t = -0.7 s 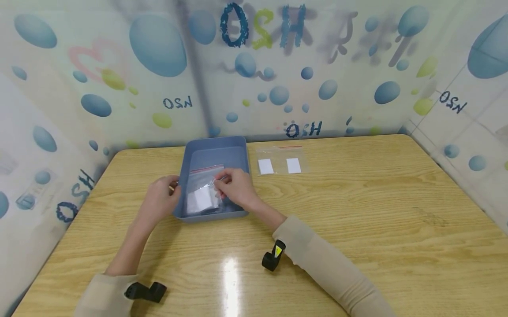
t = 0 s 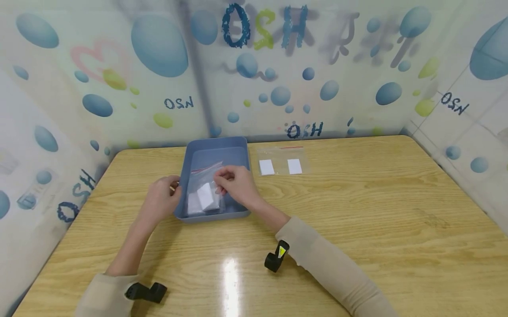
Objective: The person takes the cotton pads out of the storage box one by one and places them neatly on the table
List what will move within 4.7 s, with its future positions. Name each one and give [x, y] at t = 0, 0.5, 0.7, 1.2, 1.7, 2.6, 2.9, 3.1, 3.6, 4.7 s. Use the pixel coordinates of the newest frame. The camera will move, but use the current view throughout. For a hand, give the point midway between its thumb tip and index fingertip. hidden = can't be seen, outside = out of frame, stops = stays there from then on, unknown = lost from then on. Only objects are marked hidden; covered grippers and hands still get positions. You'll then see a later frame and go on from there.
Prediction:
clear zip bag with white cotton pad: [206, 188] [208, 185] [211, 184] [216, 180] [230, 174] [254, 158] [263, 153] [269, 148] [285, 143] [314, 143]
right hand: [209, 179] [213, 174] [215, 173] [222, 168] [236, 161] [262, 143] [272, 137] [278, 132] [294, 127] [321, 129]

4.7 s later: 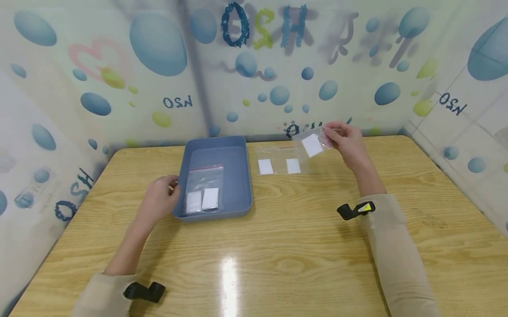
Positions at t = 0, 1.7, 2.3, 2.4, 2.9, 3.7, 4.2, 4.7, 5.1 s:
clear zip bag with white cotton pad: [313, 143] [329, 160] [326, 160] stops
right hand: [320, 129] [336, 149] [336, 153] [336, 153] [336, 155] [337, 151] [327, 144] [315, 139] [305, 139]

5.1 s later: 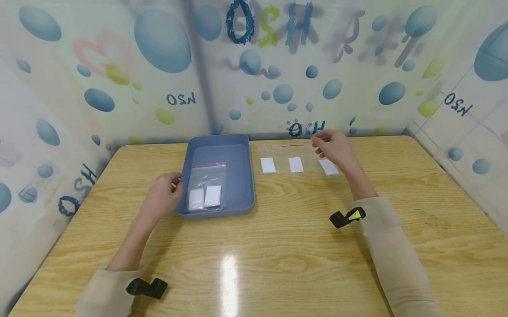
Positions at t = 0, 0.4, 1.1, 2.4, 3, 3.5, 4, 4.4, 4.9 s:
right hand: [308, 138] [298, 139] [279, 144] [242, 165] [227, 170] [223, 174] [223, 176] [226, 182] [222, 186]

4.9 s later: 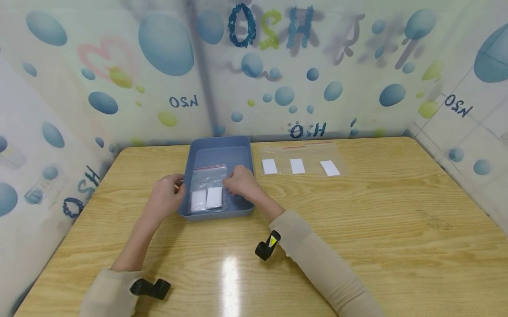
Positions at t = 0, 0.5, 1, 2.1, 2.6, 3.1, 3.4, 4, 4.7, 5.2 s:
clear zip bag with white cotton pad: [213, 188] [211, 187] [210, 186] [208, 184] [210, 182] [217, 178] [223, 174] [238, 170] [253, 160] [269, 148]
right hand: [224, 187] [219, 187] [216, 180] [213, 176] [213, 173] [220, 170] [228, 165] [242, 161] [259, 150] [276, 138]

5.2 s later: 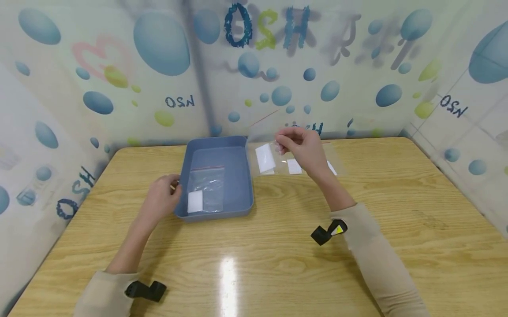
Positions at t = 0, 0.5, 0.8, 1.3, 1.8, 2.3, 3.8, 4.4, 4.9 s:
clear zip bag with white cotton pad: [265, 148] [281, 138] [291, 134] [309, 130] [326, 129] [338, 131] [355, 160] stops
right hand: [272, 138] [291, 128] [302, 124] [320, 120] [337, 117] [351, 120] [364, 148] [371, 147] [370, 149]

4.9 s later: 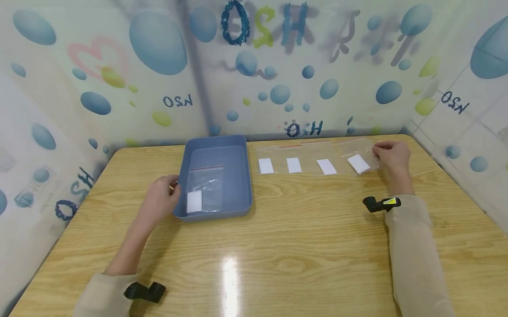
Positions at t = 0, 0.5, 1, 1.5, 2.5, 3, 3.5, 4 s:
right hand: [370, 147] [368, 148] [370, 150] [372, 146] [356, 134] [349, 128] [339, 124] [325, 123]

